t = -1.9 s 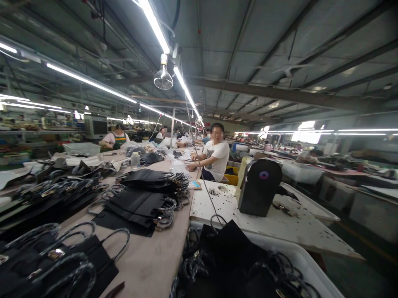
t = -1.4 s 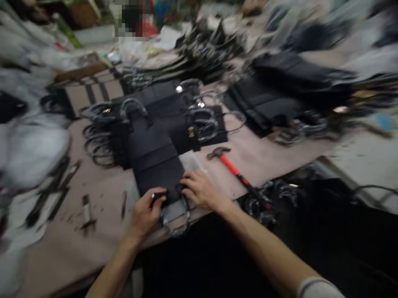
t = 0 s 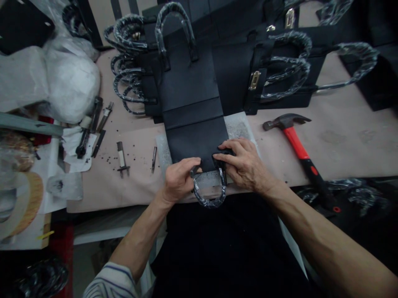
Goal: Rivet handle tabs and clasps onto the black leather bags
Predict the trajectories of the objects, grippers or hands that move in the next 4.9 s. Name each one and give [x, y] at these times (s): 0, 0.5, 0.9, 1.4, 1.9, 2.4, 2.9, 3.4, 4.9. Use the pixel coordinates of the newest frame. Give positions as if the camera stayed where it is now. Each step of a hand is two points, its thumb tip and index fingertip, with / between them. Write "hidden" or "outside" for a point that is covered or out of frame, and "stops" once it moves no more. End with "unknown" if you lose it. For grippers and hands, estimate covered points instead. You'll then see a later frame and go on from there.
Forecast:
red and black claw hammer: [302, 155] [302, 155] [302, 155] [302, 155] [302, 155] [302, 155] [290, 150] [295, 172] [274, 136]
flat dark metal punch: [194, 169] [187, 162] [175, 152] [191, 157] [193, 158] [197, 159] [202, 160] [203, 159] hidden
left hand: [197, 165]/[199, 162] [194, 162]/[194, 159] [184, 156]/[184, 153] [199, 159]/[198, 157] [199, 160]/[200, 158] [201, 160]/[204, 157] stops
right hand: [228, 164]/[214, 157] [229, 164]/[214, 158] [229, 164]/[215, 157] [228, 164]/[214, 157] [228, 164]/[214, 157] [229, 164]/[215, 157] [285, 155]/[282, 144] [288, 172]/[293, 170] [308, 158]/[311, 165]

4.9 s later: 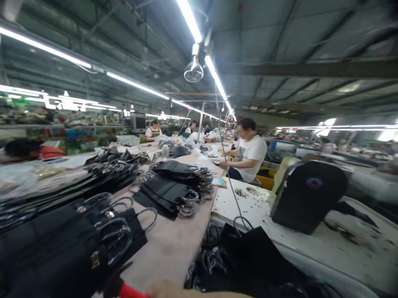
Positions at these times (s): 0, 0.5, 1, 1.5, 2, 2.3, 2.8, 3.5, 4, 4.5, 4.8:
red and black claw hammer: [137, 293] [173, 286] stops

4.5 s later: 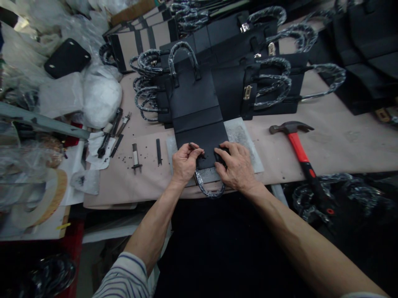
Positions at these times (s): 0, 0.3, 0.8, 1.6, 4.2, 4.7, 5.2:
red and black claw hammer: [302, 159] [302, 159] [301, 160] [294, 164] [292, 158] stops
black leather bag panel with handles: [197, 119] [197, 119] [197, 119] [197, 119] [198, 127] [206, 133] [228, 150]
thin round metal punch: [195, 151] [199, 151] [203, 154] [204, 153] [159, 136] [164, 131] hidden
left hand: [200, 148]/[199, 149] [202, 151]/[204, 151] [205, 155]/[207, 154] [205, 155]/[208, 153] [164, 135]/[166, 143] [166, 136]/[166, 135] unknown
right hand: [217, 163]/[214, 151] [217, 163]/[215, 151] [265, 154]/[270, 143] [279, 156]/[284, 159] [227, 173]/[231, 152] [248, 190]/[249, 193] [300, 198]/[291, 203]

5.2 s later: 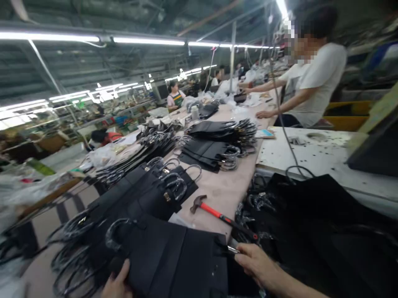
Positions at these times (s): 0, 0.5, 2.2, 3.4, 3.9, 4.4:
black leather bag panel with handles: [174, 261] [197, 156] hidden [200, 139] hidden hidden
black leather bag panel with handles and gold clasp: [134, 203] [134, 203] [134, 203] [134, 203] [140, 227] hidden
right hand: [234, 254]/[239, 261] [245, 161]/[247, 168] unknown

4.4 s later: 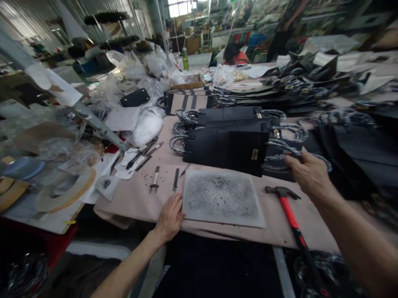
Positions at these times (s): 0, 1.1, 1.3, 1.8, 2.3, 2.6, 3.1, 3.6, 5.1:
black leather bag panel with handles and gold clasp: hidden [218, 180] [214, 182] [220, 169] [213, 171] stops
two-pronged silver punch: [155, 179] [155, 179] [155, 179] [155, 179] [155, 179] [155, 179] [157, 180] [171, 182] [186, 199]
left hand: [183, 211]/[185, 199] [218, 202]/[215, 205] [209, 194]/[206, 193] [205, 167]/[203, 161] [188, 186]/[191, 181] [161, 180]/[164, 179] [163, 182]/[156, 178] [177, 182]/[173, 182] [196, 203]/[194, 198]

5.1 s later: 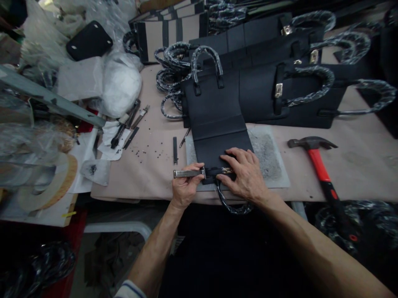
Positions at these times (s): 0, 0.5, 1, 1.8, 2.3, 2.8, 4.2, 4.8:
red and black claw hammer: [324, 178] [324, 178] [324, 178] [324, 178] [322, 177] hidden [336, 176] [341, 175]
two-pronged silver punch: [190, 173] [194, 177] [198, 174] [215, 173] [212, 177] [207, 178] [215, 177] [211, 169]
left hand: [203, 175]/[199, 170] [205, 177]/[203, 175] [206, 176]/[204, 173] [213, 173]/[214, 171] [213, 175]/[214, 173] [210, 175]/[212, 174] [212, 174]/[215, 168] [208, 171]/[209, 170]
right hand: [218, 174]/[221, 158] [219, 174]/[221, 157] [219, 174]/[221, 158] [246, 168]/[246, 154] [309, 165]/[314, 164] unknown

